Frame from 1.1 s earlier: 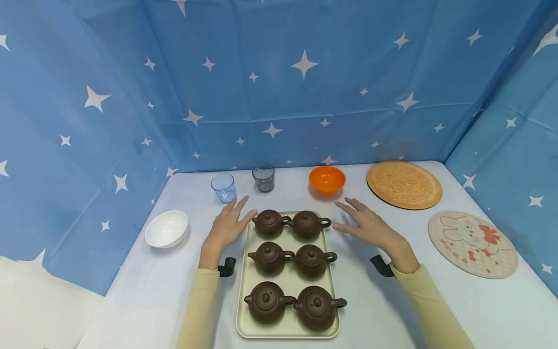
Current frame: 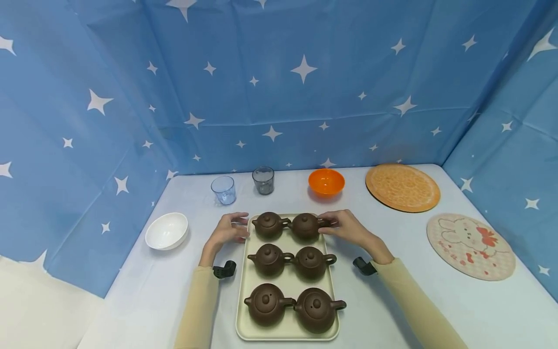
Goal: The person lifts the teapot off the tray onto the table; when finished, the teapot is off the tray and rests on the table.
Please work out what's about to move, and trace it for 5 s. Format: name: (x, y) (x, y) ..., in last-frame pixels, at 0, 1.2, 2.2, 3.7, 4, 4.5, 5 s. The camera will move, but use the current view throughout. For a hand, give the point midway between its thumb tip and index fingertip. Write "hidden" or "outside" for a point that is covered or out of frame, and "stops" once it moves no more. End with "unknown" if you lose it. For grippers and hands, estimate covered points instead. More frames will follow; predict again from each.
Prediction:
small brown clay teapot: (305, 226) (306, 226) (373, 212) (384, 215) stops
right hand: (322, 226) (324, 225) (394, 209) (384, 194) (339, 200) (292, 215) (285, 222)

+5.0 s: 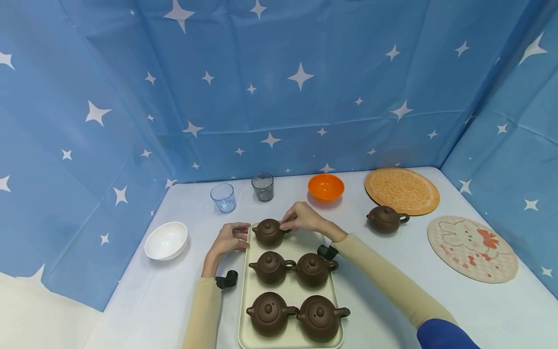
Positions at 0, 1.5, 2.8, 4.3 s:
small brown clay teapot: (269, 232) (277, 225) (334, 214) (335, 218)
right hand: (285, 228) (297, 222) (353, 211) (351, 206)

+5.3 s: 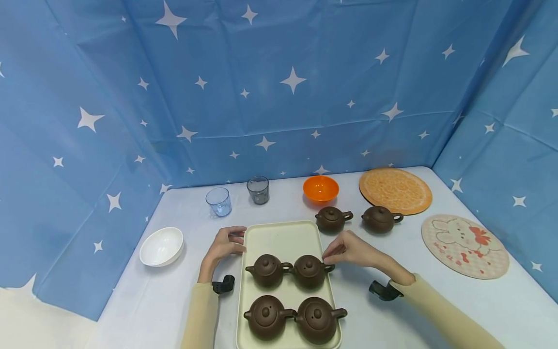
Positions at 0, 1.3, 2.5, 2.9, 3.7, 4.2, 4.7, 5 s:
round brown clay teapot: (309, 271) (308, 272) (370, 246) (389, 247) stops
right hand: (328, 262) (328, 268) (392, 242) (411, 243) (414, 244) (414, 245) (403, 233) (369, 231)

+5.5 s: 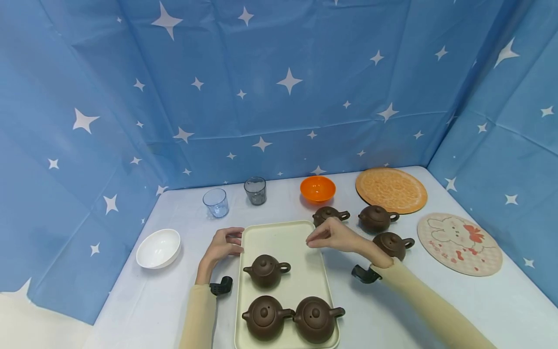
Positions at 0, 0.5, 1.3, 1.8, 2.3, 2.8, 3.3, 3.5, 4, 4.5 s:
brown clay teapot with pointed spout: (265, 270) (265, 270) (265, 271) (265, 272) (266, 272) (278, 264) (312, 246) (324, 245) (335, 245) (335, 247)
right hand: (313, 245) (290, 263) (284, 271) (282, 270) (283, 268) (296, 260) (331, 243) (343, 241) (354, 241) (354, 242)

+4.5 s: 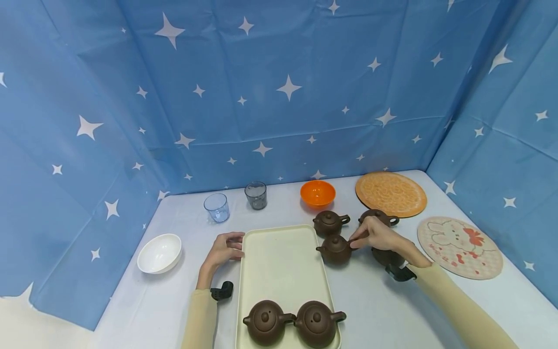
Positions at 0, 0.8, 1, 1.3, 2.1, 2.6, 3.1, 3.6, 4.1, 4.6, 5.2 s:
large brown clay teapot: (316, 323) (316, 323) (316, 323) (316, 323) (316, 323) (316, 323) (315, 323) (315, 323) (315, 323) (336, 319) (399, 293)
right hand: (354, 246) (356, 246) (356, 240) (355, 237) (341, 290) (337, 314) (338, 320) (337, 320) (337, 320) (358, 308) (424, 288)

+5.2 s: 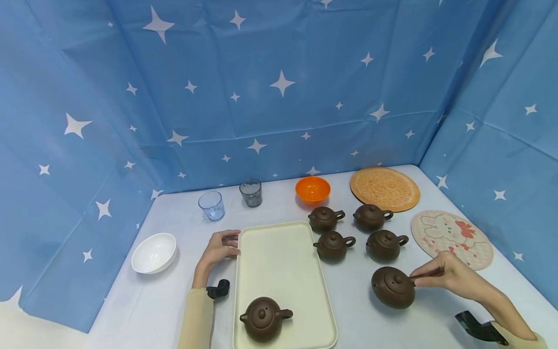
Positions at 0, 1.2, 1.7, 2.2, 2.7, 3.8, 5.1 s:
large brown clay teapot: (393, 287) (406, 284) stops
right hand: (418, 281) (431, 279) (430, 279) (425, 271) (373, 261) (294, 309) (284, 318)

